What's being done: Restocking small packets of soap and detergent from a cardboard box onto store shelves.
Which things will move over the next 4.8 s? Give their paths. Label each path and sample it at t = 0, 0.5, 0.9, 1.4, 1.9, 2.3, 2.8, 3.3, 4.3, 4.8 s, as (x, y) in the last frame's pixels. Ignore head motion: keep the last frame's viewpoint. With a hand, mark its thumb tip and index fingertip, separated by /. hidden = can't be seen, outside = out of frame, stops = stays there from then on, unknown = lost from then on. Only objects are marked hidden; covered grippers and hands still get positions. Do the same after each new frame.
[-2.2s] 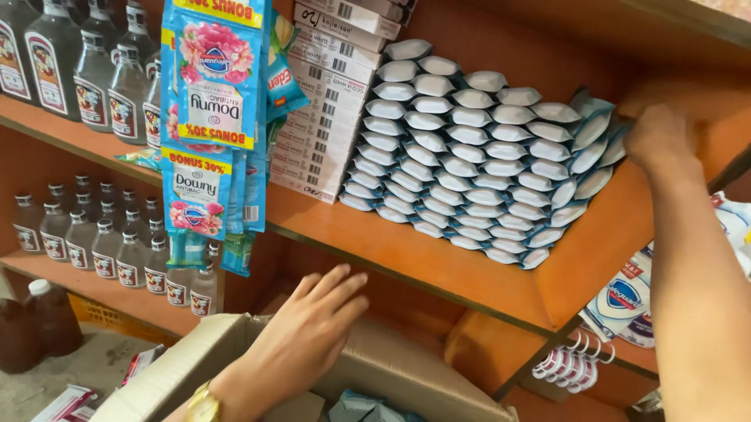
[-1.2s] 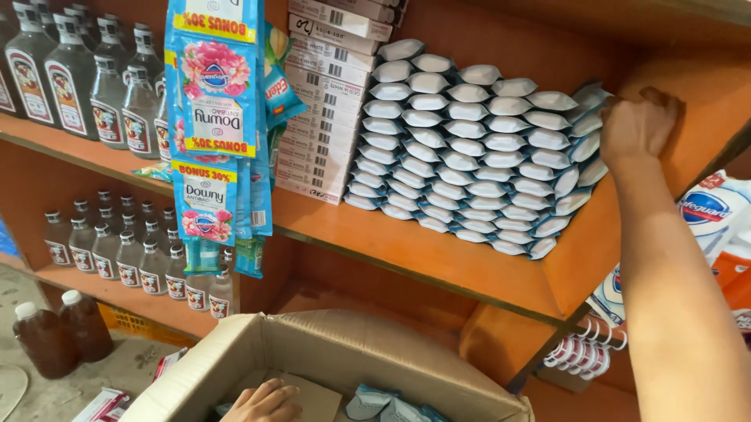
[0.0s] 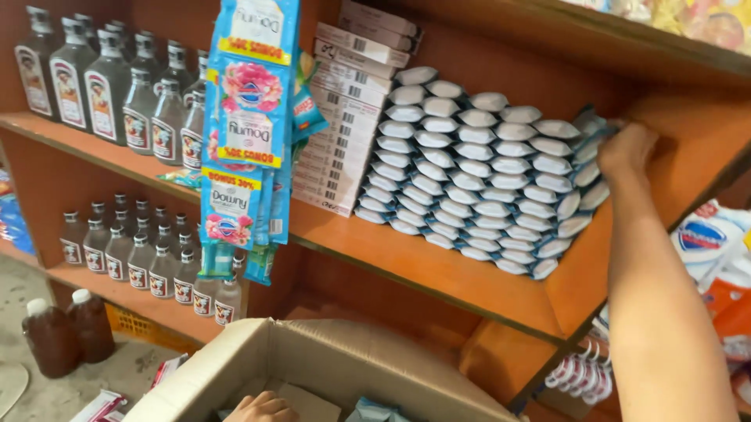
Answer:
left hand: outside/(295, 419) outside outside outside outside outside outside outside outside outside
right hand: (614, 139)/(609, 125) (603, 137)/(603, 135) (575, 187)/(584, 161) (514, 229)/(511, 210) outside/(356, 409) outside outside outside outside outside

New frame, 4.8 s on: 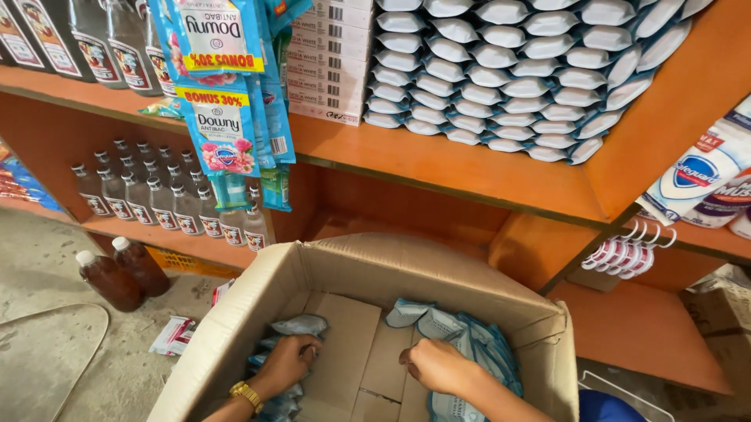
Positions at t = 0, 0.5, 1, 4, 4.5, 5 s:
left hand: (313, 351)/(318, 346) (296, 347)/(296, 318) (277, 343)/(284, 334) unknown

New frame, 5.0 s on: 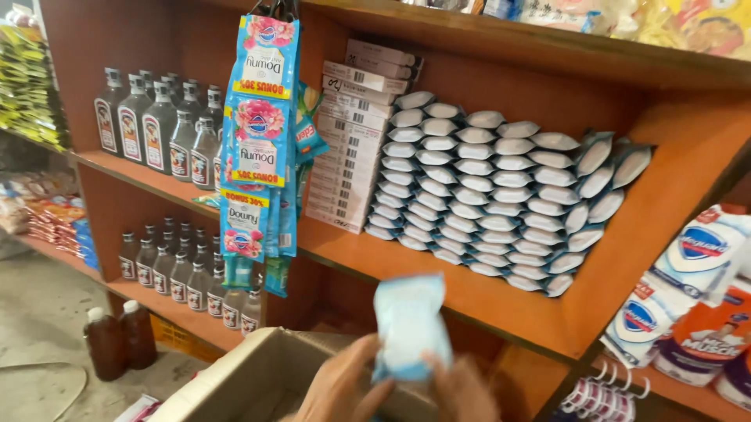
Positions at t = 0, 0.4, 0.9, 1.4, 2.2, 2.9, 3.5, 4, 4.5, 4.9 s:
blue and white soap pouch: (594, 154) (594, 154) hidden hidden (659, 120) (693, 118) (686, 125) (685, 125) (676, 133) (675, 137)
blue and white soap pouch: (411, 327) (559, 140) (589, 130) (591, 127) (611, 110) (615, 117) (602, 138) (594, 145) stops
left hand: (389, 380)/(383, 337) (550, 161)/(556, 139) (570, 122)/(573, 112) (567, 123)/(573, 107) (584, 128)/(588, 108) (580, 132)/(591, 111) (579, 137)/(582, 135) (583, 140)/(596, 110) (558, 123)/(558, 124) (538, 135)/(534, 130)

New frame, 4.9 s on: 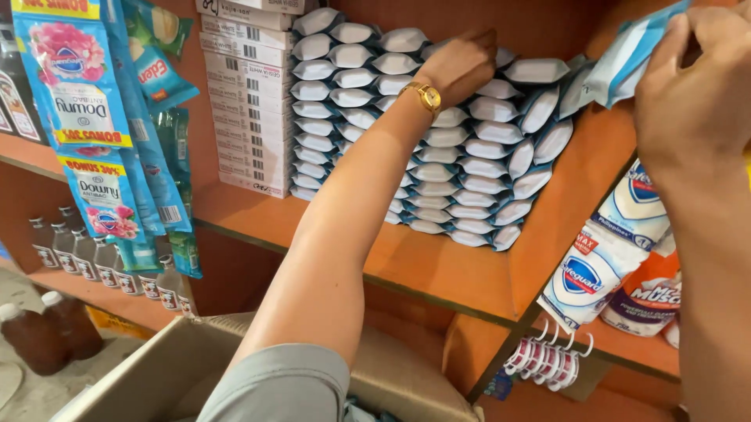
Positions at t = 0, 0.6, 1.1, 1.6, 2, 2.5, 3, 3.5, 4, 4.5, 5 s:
blue and white soap pouch: (630, 56) (627, 62) (625, 36) (569, 53) (547, 58) (537, 56) (537, 56) (537, 56) (537, 56) hidden hidden
left hand: (478, 70)/(475, 63) (506, 87)/(520, 69) (518, 97)/(544, 46) (546, 67)/(559, 35) (499, 90)/(531, 43) (481, 100)/(515, 46) (311, 298)/(325, 280) outside outside outside outside
right hand: (690, 58)/(676, 61) (669, 36)/(653, 57) (690, 14)/(651, 40) (609, 44)/(625, 33) (557, 105)/(558, 58) (529, 135)/(534, 86) (374, 306)/(363, 296) (346, 264)/(351, 263) (415, 73)/(425, 58) (474, 81)/(467, 54) (452, 98)/(464, 70)

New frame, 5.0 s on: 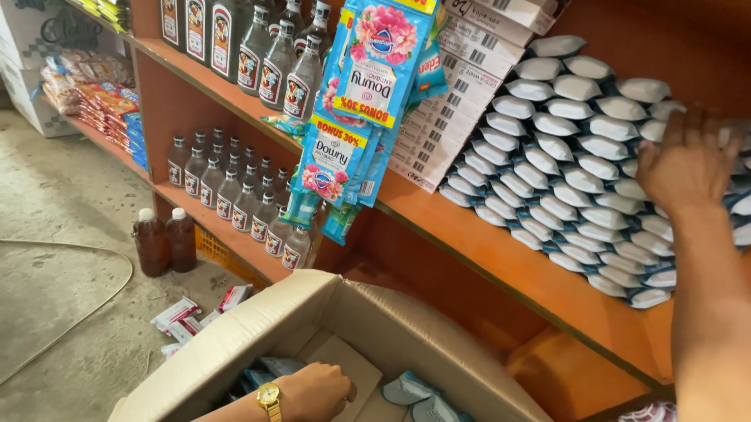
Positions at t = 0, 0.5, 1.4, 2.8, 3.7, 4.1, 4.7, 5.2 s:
blue and white niacinamide soap pouch: (405, 389) (405, 389) (405, 389) (435, 377) (421, 381) (431, 378) (442, 378) (436, 374)
left hand: (340, 406)/(345, 405) (335, 402)/(331, 404) (334, 391)/(336, 387) (413, 370)/(416, 361) (403, 369)/(395, 364) (402, 389)/(387, 382) outside/(399, 415) outside/(402, 415)
right hand: (654, 147)/(680, 124) (614, 108)/(644, 74) (524, 140)/(545, 101) (462, 398)/(465, 377) (428, 418)/(426, 389) (431, 413)/(445, 385) (449, 401)/(456, 385) (449, 403)/(457, 388)

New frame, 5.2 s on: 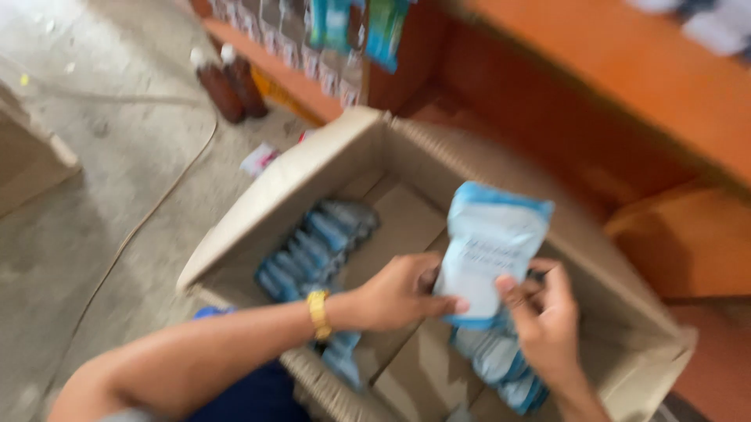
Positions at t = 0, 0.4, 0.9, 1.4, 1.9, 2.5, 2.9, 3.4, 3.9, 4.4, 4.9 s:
blue and white niacinamide soap pouch: (490, 254) (475, 254) (464, 219) (562, 185) hidden outside outside outside outside stops
left hand: (464, 312)/(445, 292) (452, 298)/(455, 272) (436, 250)/(433, 246) (525, 232)/(528, 207) outside outside outside outside outside outside outside
right hand: (504, 285)/(519, 270) (483, 290)/(515, 237) (478, 255)/(479, 237) unknown

